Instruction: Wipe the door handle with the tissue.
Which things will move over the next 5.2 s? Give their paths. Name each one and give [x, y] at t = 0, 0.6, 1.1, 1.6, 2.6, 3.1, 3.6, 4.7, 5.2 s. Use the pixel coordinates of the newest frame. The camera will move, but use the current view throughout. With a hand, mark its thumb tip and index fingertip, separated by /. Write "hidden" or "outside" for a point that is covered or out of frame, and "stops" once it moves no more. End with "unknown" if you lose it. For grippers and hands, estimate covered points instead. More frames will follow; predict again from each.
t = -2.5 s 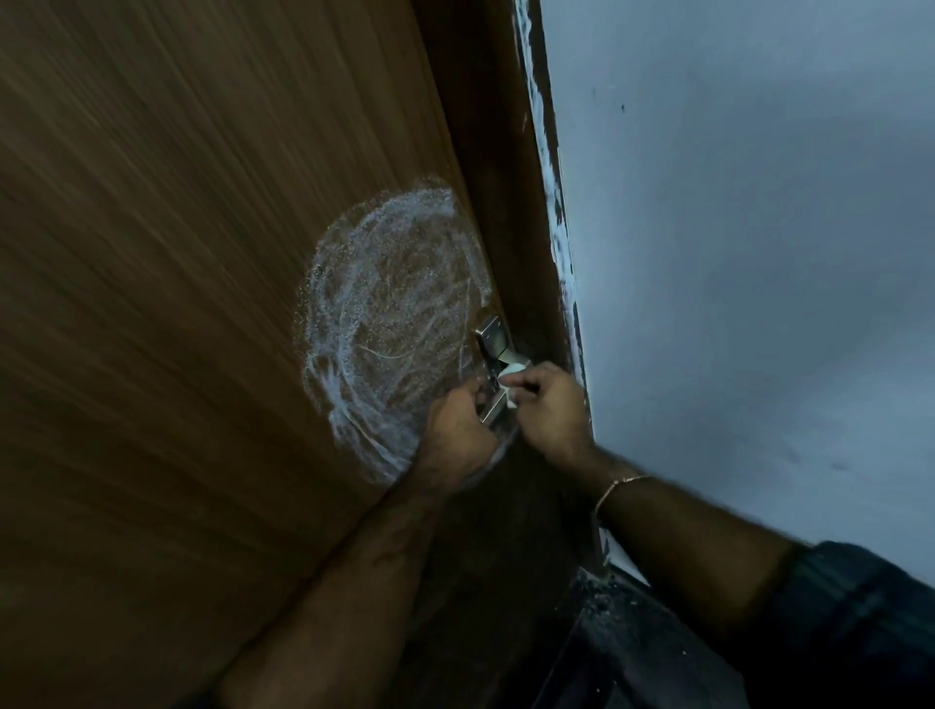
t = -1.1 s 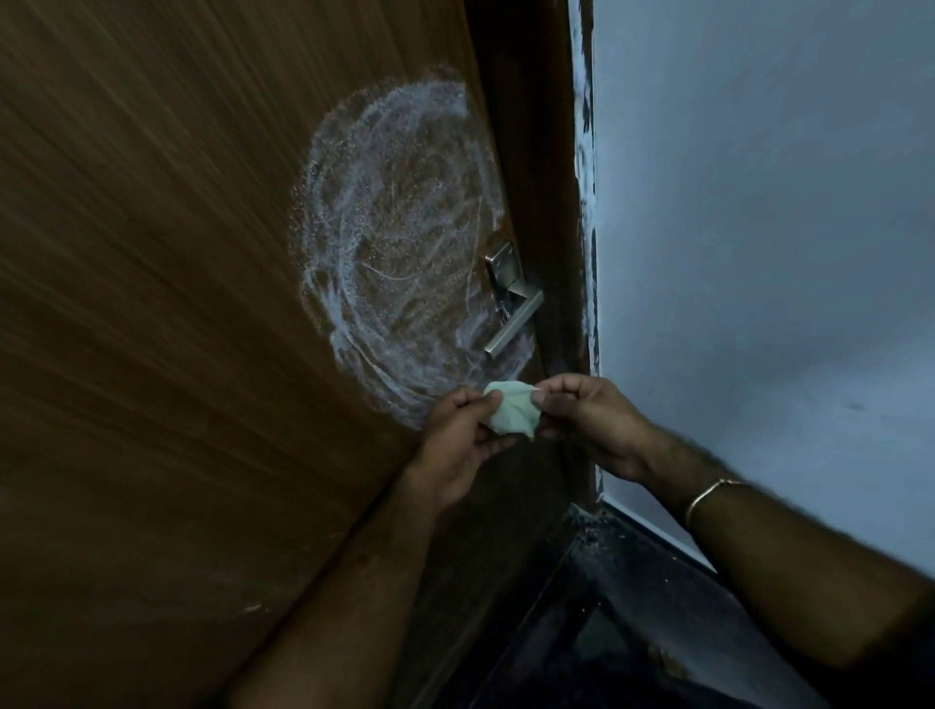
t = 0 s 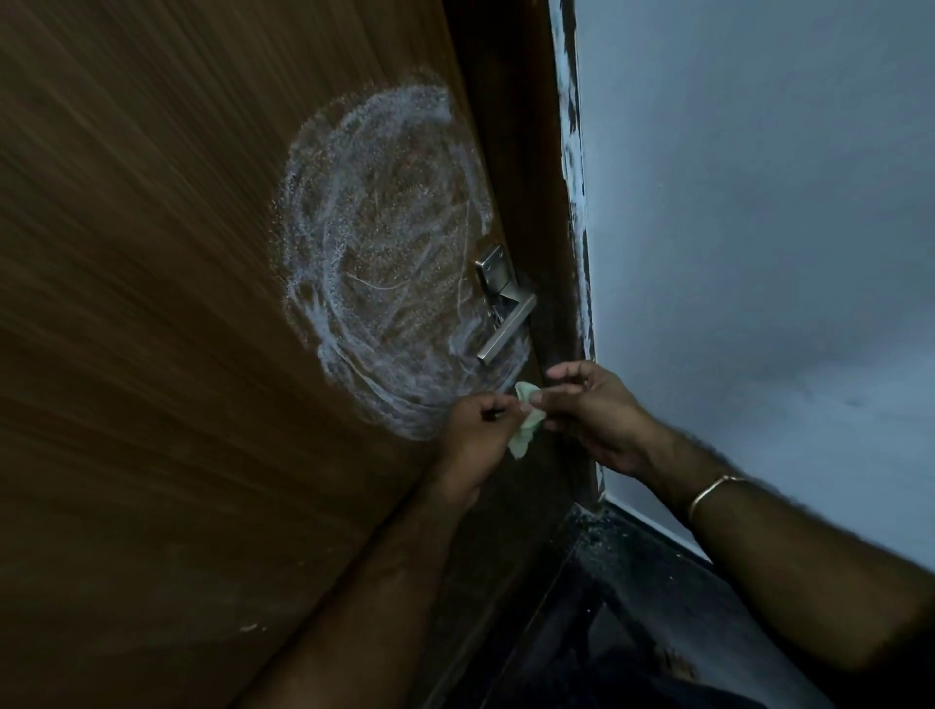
pale green tissue: [526, 418] [537, 423] [531, 424] [525, 412] [495, 320] [509, 302] [524, 284] hidden [479, 317]
left hand: [525, 404]/[527, 402] [499, 400]/[509, 386] [518, 408]/[523, 405] [507, 392]/[509, 384] [491, 344]/[490, 355] [488, 343]/[490, 354] [491, 342]/[490, 351] [489, 345]/[491, 352] [483, 352]/[493, 364]
right hand: [534, 400]/[544, 374] [548, 401]/[532, 405] [532, 417]/[534, 390] [516, 406]/[506, 401] [496, 341]/[499, 330] [518, 325]/[525, 309] [528, 314]/[525, 293] [531, 323]/[529, 304] [482, 315]/[490, 310]

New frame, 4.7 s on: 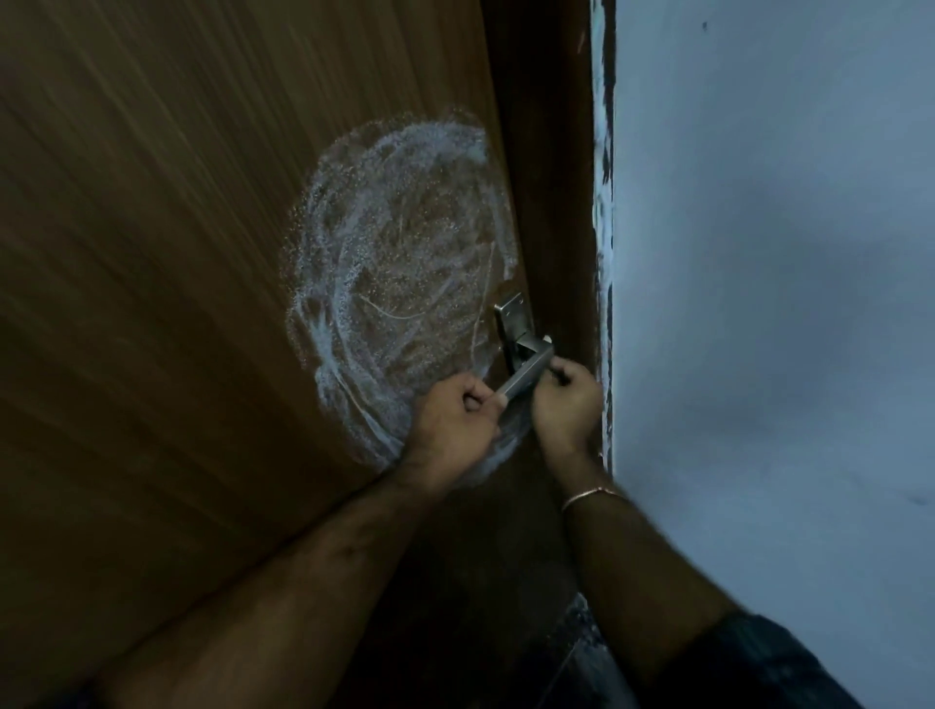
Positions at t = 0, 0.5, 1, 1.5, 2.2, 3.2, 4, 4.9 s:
pale green tissue: hidden [493, 364] [498, 359] [551, 324] hidden [529, 307] hidden hidden
left hand: [500, 392]/[502, 400] [494, 399]/[503, 413] stops
right hand: [547, 377]/[546, 357] [496, 363]/[505, 359] [499, 358]/[499, 364] [555, 337]/[557, 318] [516, 378]/[512, 375] [540, 323]/[533, 301] [506, 406]/[507, 392] [515, 415]/[513, 397]

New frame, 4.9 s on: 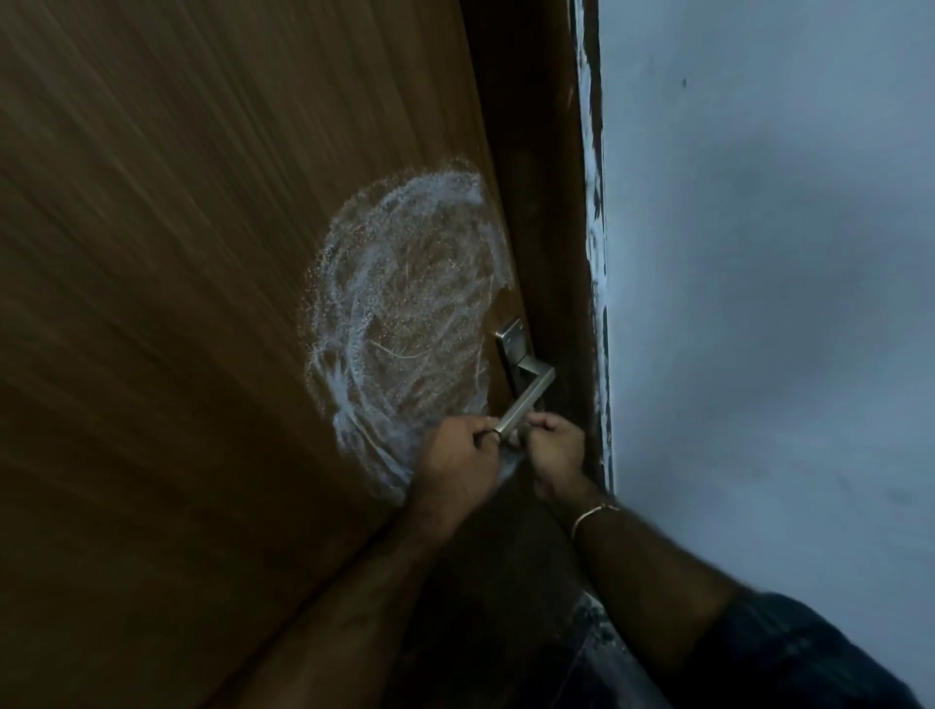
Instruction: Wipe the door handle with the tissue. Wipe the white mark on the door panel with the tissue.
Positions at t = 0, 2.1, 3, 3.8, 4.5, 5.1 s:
pale green tissue: hidden [466, 364] [502, 298] [504, 266] [485, 289] [501, 242]
left hand: [497, 428]/[511, 422] [412, 439]/[394, 354] [374, 411]/[327, 316] [369, 413]/[316, 316] [366, 390]/[319, 294] [347, 304]/[290, 203]
right hand: [520, 434]/[517, 417] [465, 388]/[468, 351] [506, 304]/[504, 288] [504, 286]/[502, 267] [492, 301]/[489, 276] [506, 261]/[507, 234]

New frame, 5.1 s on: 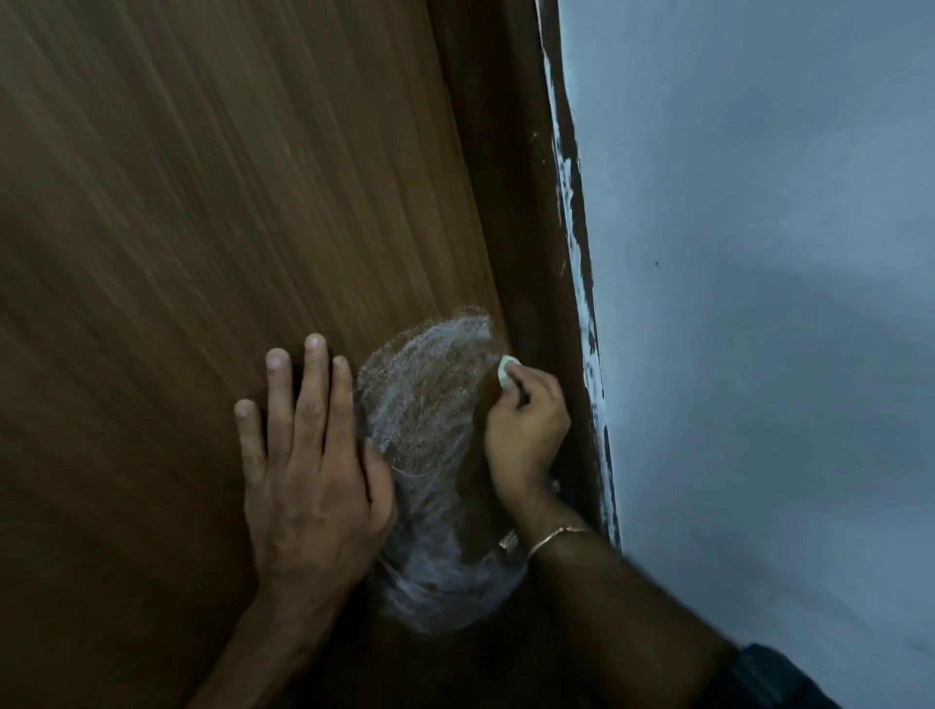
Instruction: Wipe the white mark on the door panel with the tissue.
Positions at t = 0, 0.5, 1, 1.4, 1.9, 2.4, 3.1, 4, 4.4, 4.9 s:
pale green tissue: [507, 370] [491, 330] [485, 311] [431, 332] [385, 343] [375, 348] [400, 375] [459, 404] [474, 412] [368, 374]
left hand: [368, 441]/[328, 358] [365, 438]/[333, 354] [356, 440]/[332, 358] [353, 442]/[332, 359] [342, 465]/[322, 378] [337, 474]/[317, 387] [334, 476]/[318, 388] [327, 496]/[309, 403] [314, 489]/[298, 406] [324, 494]/[283, 406]
right hand: [511, 387]/[512, 362] [498, 347]/[496, 321] [494, 325]/[490, 298] [449, 358]/[434, 330] [418, 372]/[390, 349] [410, 368]/[382, 352] [423, 392]/[401, 373] [472, 409]/[457, 394] [483, 418]/[473, 401] [394, 376]/[377, 360]

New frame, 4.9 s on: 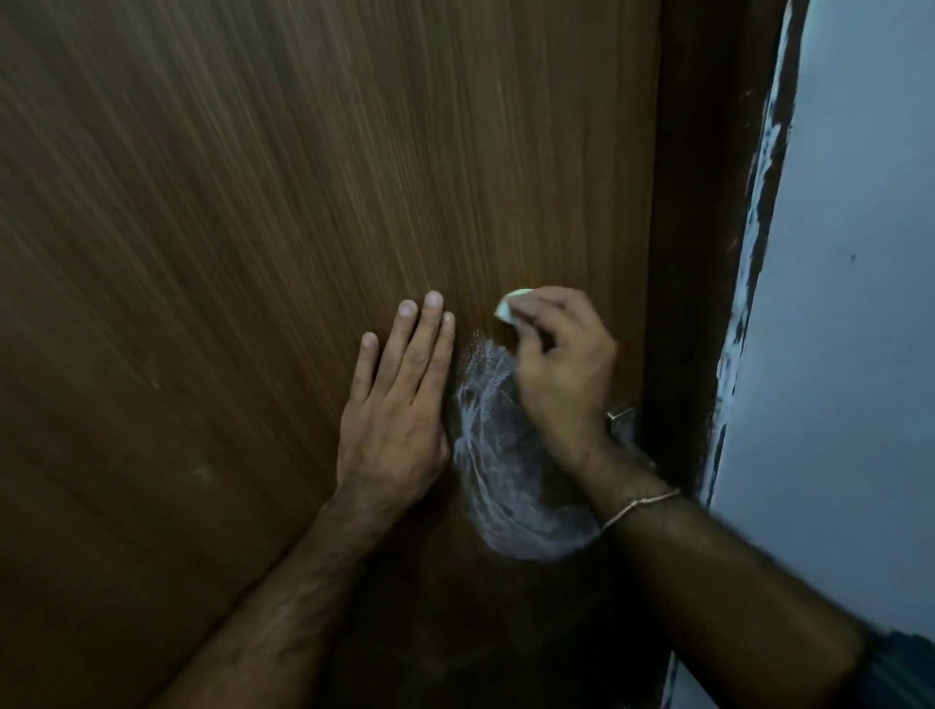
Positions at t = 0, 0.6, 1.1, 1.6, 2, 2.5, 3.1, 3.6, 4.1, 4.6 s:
pale green tissue: [510, 306] [463, 339] [529, 369] [465, 363] [485, 356] [559, 355] [594, 418] [598, 407] [566, 509] [554, 519]
left hand: [454, 393]/[438, 313] [437, 398]/[435, 319] [439, 396]/[437, 321] [438, 402]/[436, 323] [436, 400]/[439, 323] [428, 418]/[438, 336] [422, 424]/[438, 337] [441, 424]/[443, 343] [554, 521]/[560, 503] [551, 514]/[558, 502]
right hand: [532, 313]/[520, 295] [482, 355]/[461, 348] [548, 376]/[539, 360] [489, 375]/[470, 360] [503, 380]/[488, 360] [567, 368]/[566, 347] [589, 416]/[590, 401] [597, 406]/[600, 390] [586, 502]/[592, 472] [568, 524]/[565, 503]

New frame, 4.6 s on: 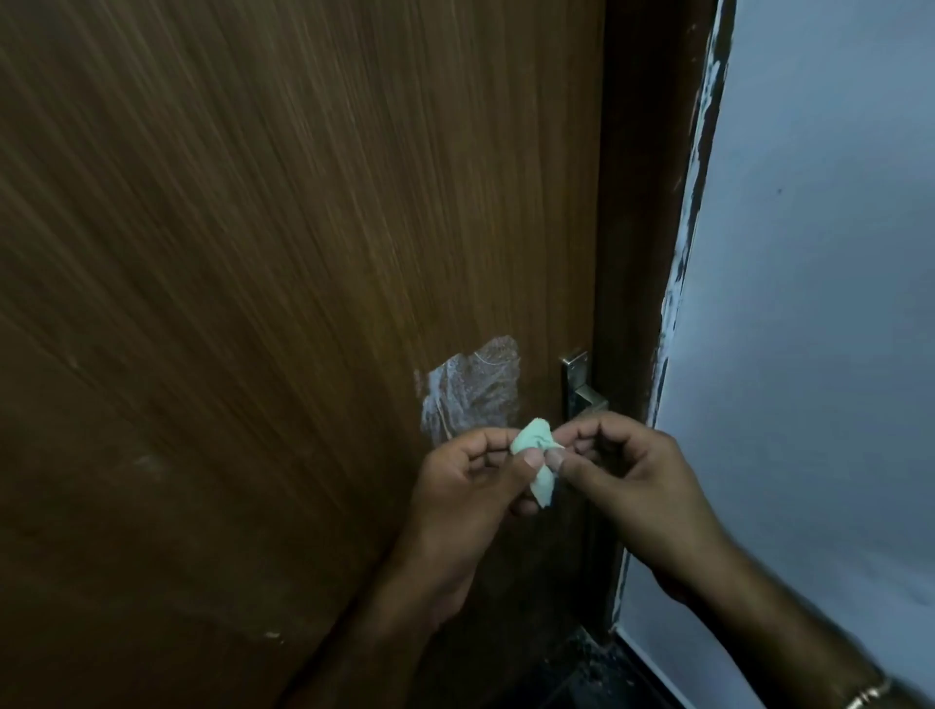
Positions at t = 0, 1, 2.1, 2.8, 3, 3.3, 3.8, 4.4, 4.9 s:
pale green tissue: [538, 456] [515, 439] [516, 445] [523, 446] [525, 448] [526, 436] [536, 322] [533, 302] [442, 336]
left hand: [535, 452]/[539, 441] [496, 388]/[514, 397] [526, 436]/[504, 350] [530, 440]/[528, 429] [529, 419]/[525, 413] [529, 412]/[519, 395] [484, 369]/[490, 346] [419, 371]/[442, 316] [410, 368]/[420, 294]
right hand: [552, 459]/[547, 440] [565, 452]/[563, 374] [573, 393]/[576, 351] [542, 436]/[532, 417] [545, 413]/[533, 408] [540, 418]/[517, 421] [527, 329]/[532, 327] [539, 305]/[540, 290] [436, 370]/[432, 347]

